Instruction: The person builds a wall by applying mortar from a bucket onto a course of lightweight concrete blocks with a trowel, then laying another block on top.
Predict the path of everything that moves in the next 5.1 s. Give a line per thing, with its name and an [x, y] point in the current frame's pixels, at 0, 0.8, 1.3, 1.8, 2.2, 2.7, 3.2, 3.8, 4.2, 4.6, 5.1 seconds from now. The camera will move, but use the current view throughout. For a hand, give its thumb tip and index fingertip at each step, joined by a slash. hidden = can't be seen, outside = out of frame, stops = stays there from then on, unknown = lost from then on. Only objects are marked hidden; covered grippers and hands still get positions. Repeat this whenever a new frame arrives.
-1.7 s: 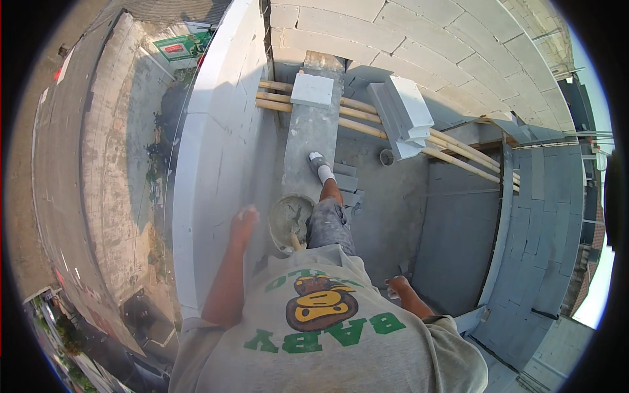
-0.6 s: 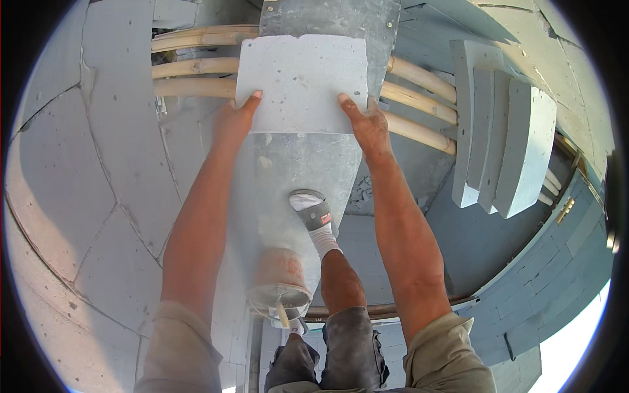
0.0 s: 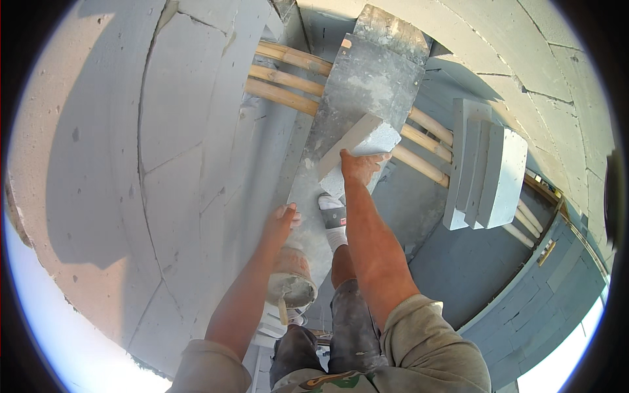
white lightweight concrete block: [358, 152] outside outside outside outside outside outside stops
left hand: [293, 207]/[293, 211] [249, 364]/[257, 359] [279, 381]/[286, 376] [290, 384]/[292, 380] [262, 380]/[265, 376] [216, 392]/[216, 388] [210, 392]/[210, 388] stops
right hand: [343, 153]/[389, 157] [310, 370]/[262, 351] outside outside outside outside stops

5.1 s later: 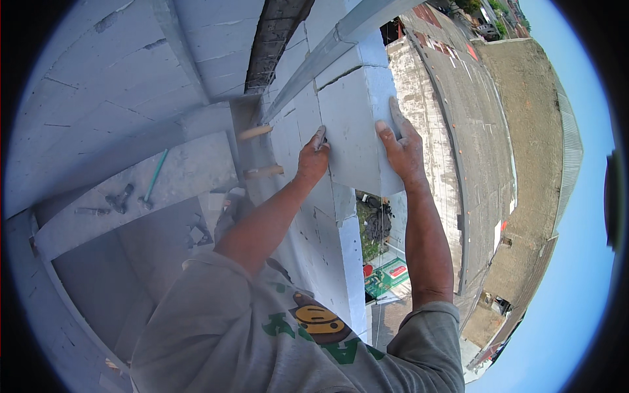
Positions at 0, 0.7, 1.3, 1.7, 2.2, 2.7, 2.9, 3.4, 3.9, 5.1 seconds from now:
white lightweight concrete block: [360, 130] [361, 129] [362, 127] [364, 128] [372, 130] [370, 130] [385, 138] [375, 135] [365, 132] [370, 140]
left hand: [325, 145]/[322, 130] [328, 147]/[324, 132] [330, 138]/[322, 131] [330, 137]/[321, 131] [329, 135]/[326, 133] [325, 129]/[315, 130] [329, 119]/[315, 119] [361, 63]/[328, 60] [368, 70]/[331, 65] [374, 75]/[337, 63]
right hand: [376, 129]/[395, 103] [384, 118]/[400, 100] [380, 117]/[397, 96] [376, 115]/[391, 95] [374, 114]/[387, 93] [373, 114]/[385, 94] [372, 115]/[385, 94] [372, 113]/[386, 92] [460, 103]/[419, 110] [438, 81]/[415, 88]

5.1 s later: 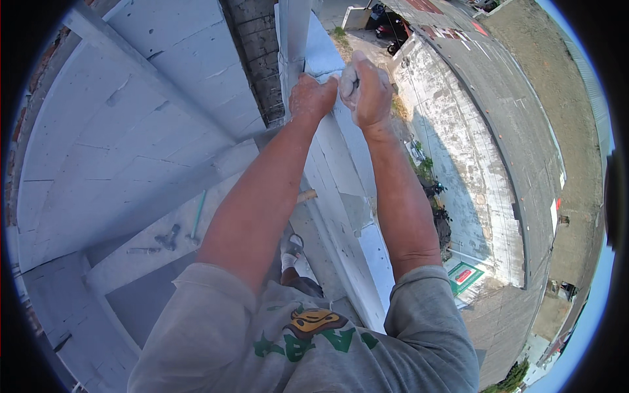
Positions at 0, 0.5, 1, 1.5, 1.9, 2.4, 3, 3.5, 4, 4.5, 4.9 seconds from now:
wooden-handled trowel: hidden hidden hidden hidden hidden hidden [327, 337] [327, 337] [327, 337] [326, 337] [324, 353]
left hand: [337, 80]/[306, 82] [332, 78]/[301, 82] [333, 79]/[302, 83] [334, 77]/[298, 80] [330, 76]/[297, 78] [288, 139]/[290, 139] [270, 222]/[262, 220] [306, 297]/[299, 290] [326, 323]/[322, 314] stops
right hand: [373, 60]/[356, 76] [381, 48]/[367, 85] [382, 57]/[367, 82] [362, 73]/[355, 86] [470, 179]/[448, 196] [397, 385]/[384, 385] [334, 380]/[322, 381] [317, 374]/[312, 375] [318, 335]/[309, 334] [325, 336]/[317, 336] [317, 355]/[317, 355]

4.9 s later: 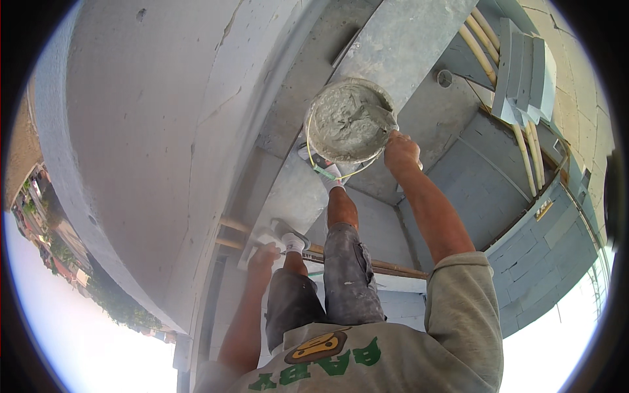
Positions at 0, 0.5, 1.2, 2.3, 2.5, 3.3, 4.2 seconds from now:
wooden-handled trowel: [383, 133] [347, 146] [348, 139] [394, 169] [403, 205] [159, 306] [181, 327]
left hand: [272, 250]/[273, 246] [270, 248]/[271, 244] [278, 241]/[276, 237] [267, 259]/[267, 254] [268, 278]/[266, 265] [312, 287]/[313, 283] [302, 285]/[297, 282]
right hand: [390, 150]/[394, 140] [355, 169]/[357, 157] [379, 157]/[375, 144] [416, 201]/[425, 187] [429, 237]/[440, 225] [174, 320]/[159, 316] [187, 330]/[177, 329]

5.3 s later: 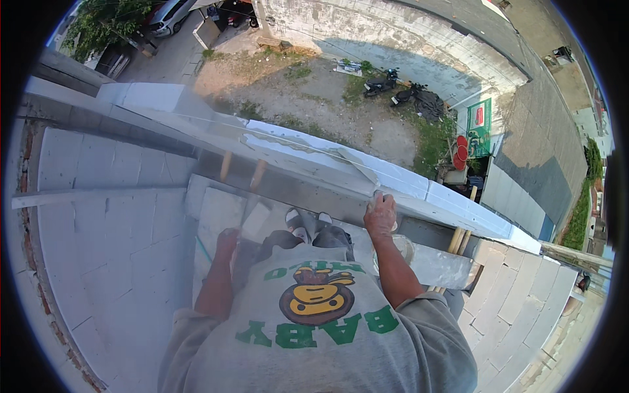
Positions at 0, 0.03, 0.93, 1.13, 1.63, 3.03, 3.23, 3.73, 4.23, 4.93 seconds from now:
wooden-handled trowel: [366, 177] [365, 178] [346, 204] [349, 213] [391, 179] [268, 158] [294, 166] [345, 180] [394, 202] [357, 189]
left hand: [238, 227]/[237, 230] [239, 227]/[238, 230] [213, 204]/[211, 206] [226, 202]/[224, 204] [228, 201]/[225, 203] [220, 222]/[220, 229] [229, 210]/[229, 213] [242, 210]/[239, 209] [254, 204]/[249, 204] [246, 217]/[243, 217]
right hand: [368, 206]/[376, 195] [367, 206]/[376, 195] [334, 225]/[348, 223] [335, 237]/[349, 232] [386, 196]/[380, 202] [258, 170]/[273, 168] [284, 180]/[299, 181] [332, 197]/[346, 200] [380, 215]/[392, 218] [351, 203]/[363, 205]

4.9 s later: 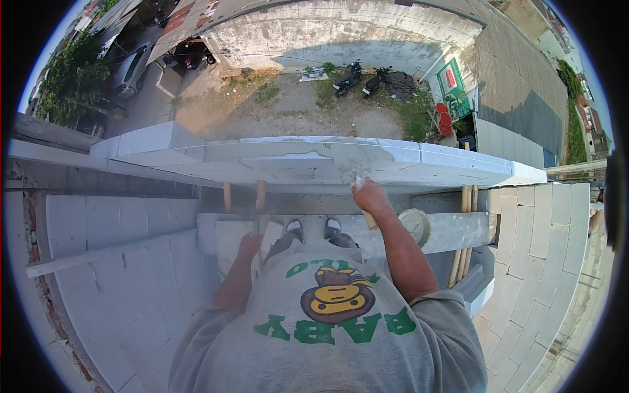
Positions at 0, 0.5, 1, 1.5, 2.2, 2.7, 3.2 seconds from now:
wooden-handled trowel: [355, 172] [326, 165] [373, 167] [402, 181] [312, 193] [267, 165] [264, 185]
left hand: [262, 234]/[258, 237] [257, 234]/[255, 236] [265, 229]/[263, 234] [268, 225]/[262, 226] [245, 240]/[244, 244] [225, 262]/[222, 264] [230, 247]/[230, 248]
right hand: [354, 186]/[365, 185] [327, 181]/[339, 178] [372, 183]/[382, 180] [401, 194]/[409, 196] [325, 204]/[320, 211] [261, 191]/[273, 188] [264, 212]/[277, 204]

